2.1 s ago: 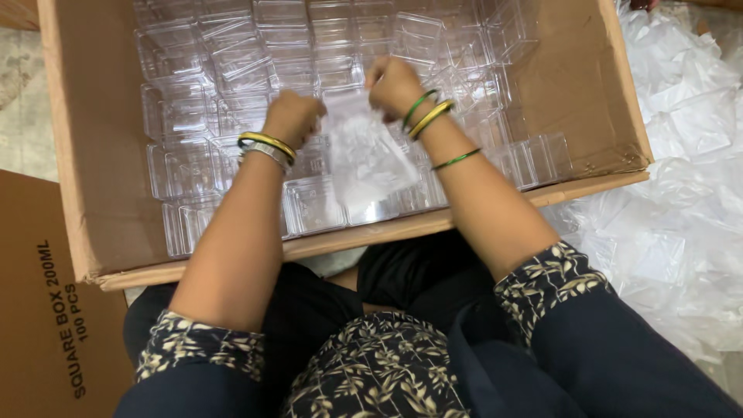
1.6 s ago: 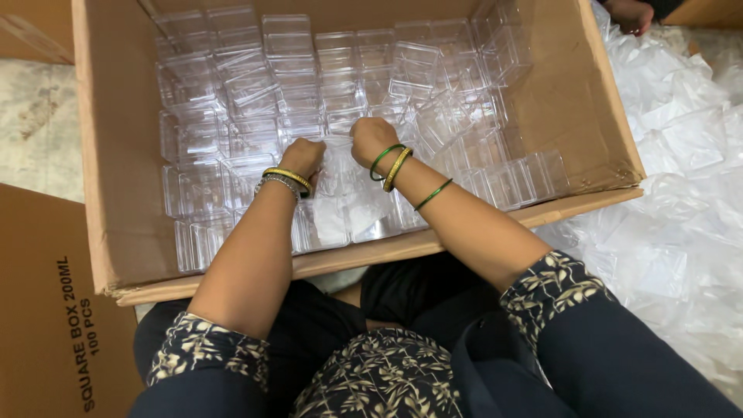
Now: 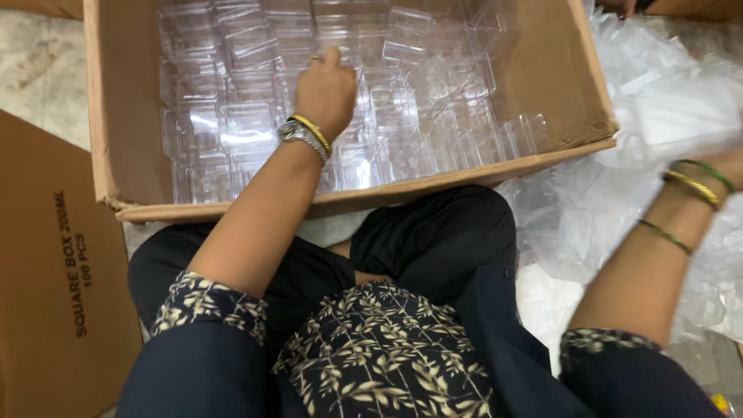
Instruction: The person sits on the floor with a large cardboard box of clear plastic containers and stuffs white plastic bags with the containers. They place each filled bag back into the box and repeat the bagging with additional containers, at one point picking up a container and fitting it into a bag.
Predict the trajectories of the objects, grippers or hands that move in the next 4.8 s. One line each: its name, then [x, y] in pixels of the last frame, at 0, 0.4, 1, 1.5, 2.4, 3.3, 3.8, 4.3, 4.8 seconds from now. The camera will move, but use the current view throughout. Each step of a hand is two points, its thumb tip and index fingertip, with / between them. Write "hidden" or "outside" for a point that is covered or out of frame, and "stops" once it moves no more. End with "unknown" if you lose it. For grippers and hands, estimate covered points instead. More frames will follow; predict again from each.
thin translucent plastic bag: [685, 122] [655, 119] [655, 119] hidden hidden hidden hidden hidden hidden
clear packet of white bags: [546, 304] [546, 304] [546, 304] [549, 333] [468, 308] [452, 282] [461, 285] [509, 313] [544, 329]
left hand: [340, 87]/[344, 83] [348, 104]/[350, 101] [310, 178]/[293, 174] [309, 158]/[284, 156] [310, 147]/[278, 149] [381, 236]/[373, 219] [373, 238]/[370, 210] [462, 284]/[464, 231] [513, 279]/[536, 231]
right hand: [713, 109]/[712, 99] [661, 145]/[686, 119] [672, 327]/[681, 312] [507, 316]/[534, 299] [442, 310]/[448, 281] [469, 238]/[469, 234] [477, 254]/[479, 253] [475, 268]/[482, 256] [562, 291]/[576, 278]

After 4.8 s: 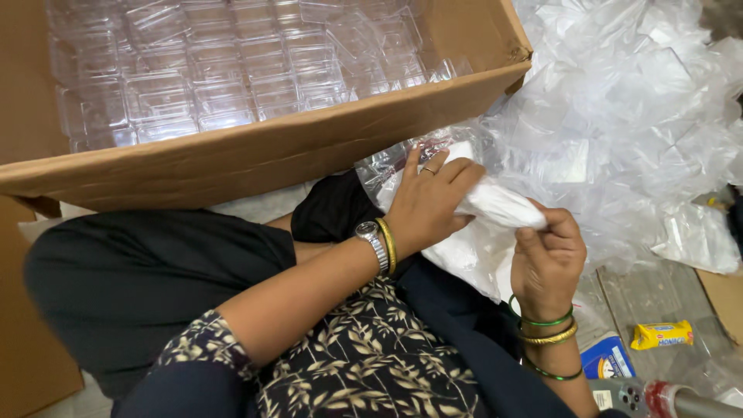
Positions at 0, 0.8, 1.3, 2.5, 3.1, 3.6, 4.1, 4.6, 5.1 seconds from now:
clear packet of white bags: [447, 221] [412, 238] [499, 252] [496, 247] stops
bunch of white plastic bags: [502, 204] [531, 181] [649, 161] [428, 137] [422, 133] [431, 92] [521, 93] [304, 147] [298, 218]
thin white string loop: hidden hidden [549, 205] hidden [377, 236] [337, 220] hidden hidden hidden
left hand: [470, 224]/[484, 171] [442, 235]/[454, 185] [513, 253]/[521, 213] [387, 202]/[387, 181] [351, 262]/[356, 251] [299, 263]/[306, 258] unknown
right hand: [514, 226]/[526, 210] [578, 203]/[597, 187] [690, 171]/[709, 169] [462, 126]/[474, 121] [476, 110]/[482, 101] [473, 102]/[487, 68] [588, 68]/[599, 58] [371, 188]/[384, 161] [372, 261]/[350, 206]

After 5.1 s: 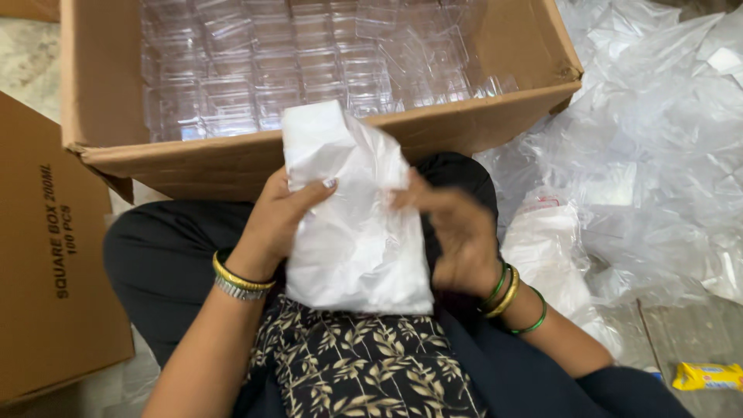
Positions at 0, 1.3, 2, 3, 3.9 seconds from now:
bunch of white plastic bags: [352, 215] [378, 237] [372, 247] [339, 247] [325, 136]
thin translucent plastic bag: hidden hidden hidden [358, 156] [400, 85]
left hand: [329, 191]/[340, 173] [359, 195]/[371, 185] [372, 195]/[371, 177] [348, 169]/[340, 148] [349, 59]/[345, 57]
right hand: [423, 260]/[406, 206] [371, 214]/[373, 203] [401, 167]/[386, 170] [379, 173]/[377, 157] [458, 38]/[454, 31]

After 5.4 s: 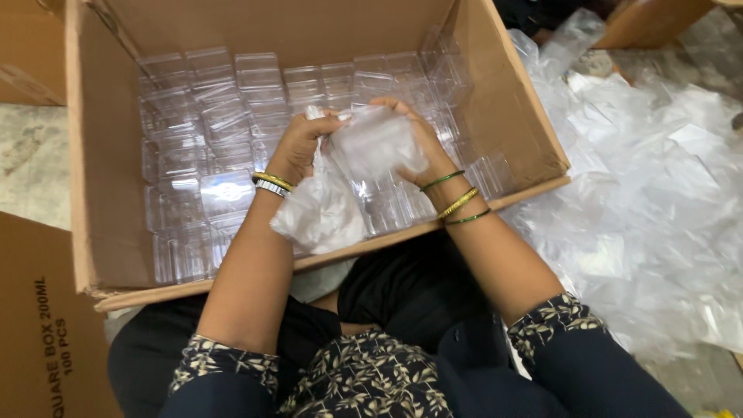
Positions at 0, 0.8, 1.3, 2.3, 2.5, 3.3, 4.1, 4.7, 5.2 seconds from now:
bunch of white plastic bags: [319, 203] [349, 186] [334, 180] [307, 172] [308, 176] [336, 216] [319, 186] [320, 176] [324, 181]
thin translucent plastic bag: [377, 145] [669, 141] hidden hidden hidden hidden hidden hidden hidden
thin translucent plastic bag: hidden hidden hidden [329, 124] [332, 131] [349, 157] [336, 107] [524, 99] [631, 129]
clear square plastic container: hidden hidden hidden hidden hidden hidden [348, 114] [520, 107] [622, 134]
left hand: [340, 116]/[346, 123] [346, 128]/[342, 116] [347, 125]/[340, 110] [307, 107]/[300, 100] [302, 101]/[299, 102] [334, 147]/[329, 153] [301, 89]/[309, 97] [330, 103]/[314, 94] [324, 116]/[310, 98]
right hand: [385, 112]/[368, 107] [661, 127]/[711, 124] [449, 107]/[468, 84] [343, 101]/[357, 101] [347, 96]/[350, 102] [363, 142]/[367, 144] [364, 79]/[345, 78] [590, 69]/[591, 59] [677, 116]/[682, 103]

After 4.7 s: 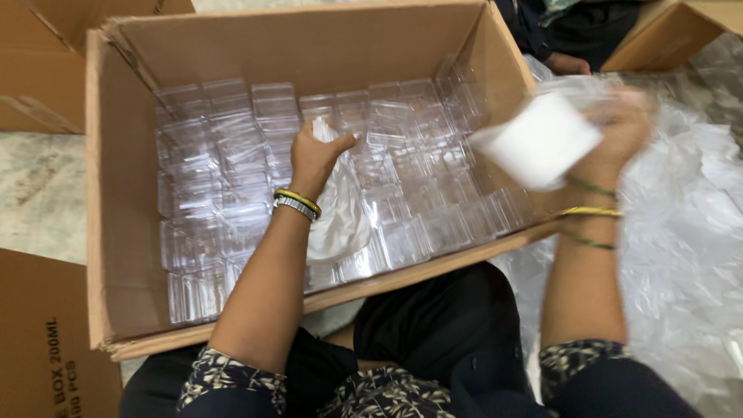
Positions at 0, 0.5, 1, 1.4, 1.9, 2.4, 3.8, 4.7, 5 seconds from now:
bunch of white plastic bags: [337, 209] [341, 213] [339, 210] [343, 206] [349, 201] [339, 202] [337, 209] [327, 219] [327, 227]
thin translucent plastic bag: [546, 134] [653, 163] hidden hidden hidden hidden hidden hidden hidden
clear square plastic container: [541, 142] [644, 167] hidden hidden hidden hidden hidden hidden hidden
clear square plastic container: [389, 122] [389, 122] [389, 122] [376, 134] hidden hidden [362, 141] [624, 177] hidden
thin translucent plastic bag: hidden hidden hidden hidden hidden [354, 155] [354, 141] [634, 171] [653, 178]
left hand: [349, 137]/[332, 127] [342, 148]/[328, 131] [342, 140]/[326, 118] [348, 131]/[338, 121] [339, 120]/[334, 121] [336, 134]/[326, 125] [323, 118]/[323, 119] [347, 146]/[336, 139] [325, 150]/[319, 138]
right hand: [615, 107]/[616, 98] [702, 151]/[708, 139] [409, 130]/[408, 77] [379, 159]/[372, 126] [355, 126]/[356, 136] [362, 125]/[362, 125] [372, 105]/[362, 103] [727, 156]/[716, 157] [697, 195]/[699, 193]

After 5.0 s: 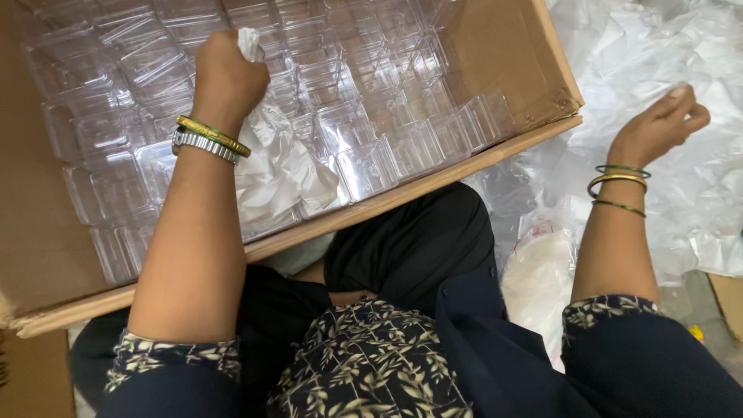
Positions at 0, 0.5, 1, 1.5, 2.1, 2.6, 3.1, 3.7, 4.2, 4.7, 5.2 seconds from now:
bunch of white plastic bags: [279, 157] [220, 173] [247, 179] [249, 170] [272, 145] [266, 150] [269, 150] [272, 155] [293, 151] [277, 139] [284, 138]
left hand: [259, 58]/[249, 43] [200, 70]/[188, 59] [246, 80]/[233, 64] [244, 58]/[239, 59] [244, 58]/[240, 42] [244, 56]/[243, 54] [257, 63]/[249, 55] [261, 75]/[251, 56] [264, 55]/[265, 37] [259, 49]/[253, 29] [247, 33]/[254, 43]
right hand: [689, 86]/[691, 84] [671, 9]/[694, 0] unknown

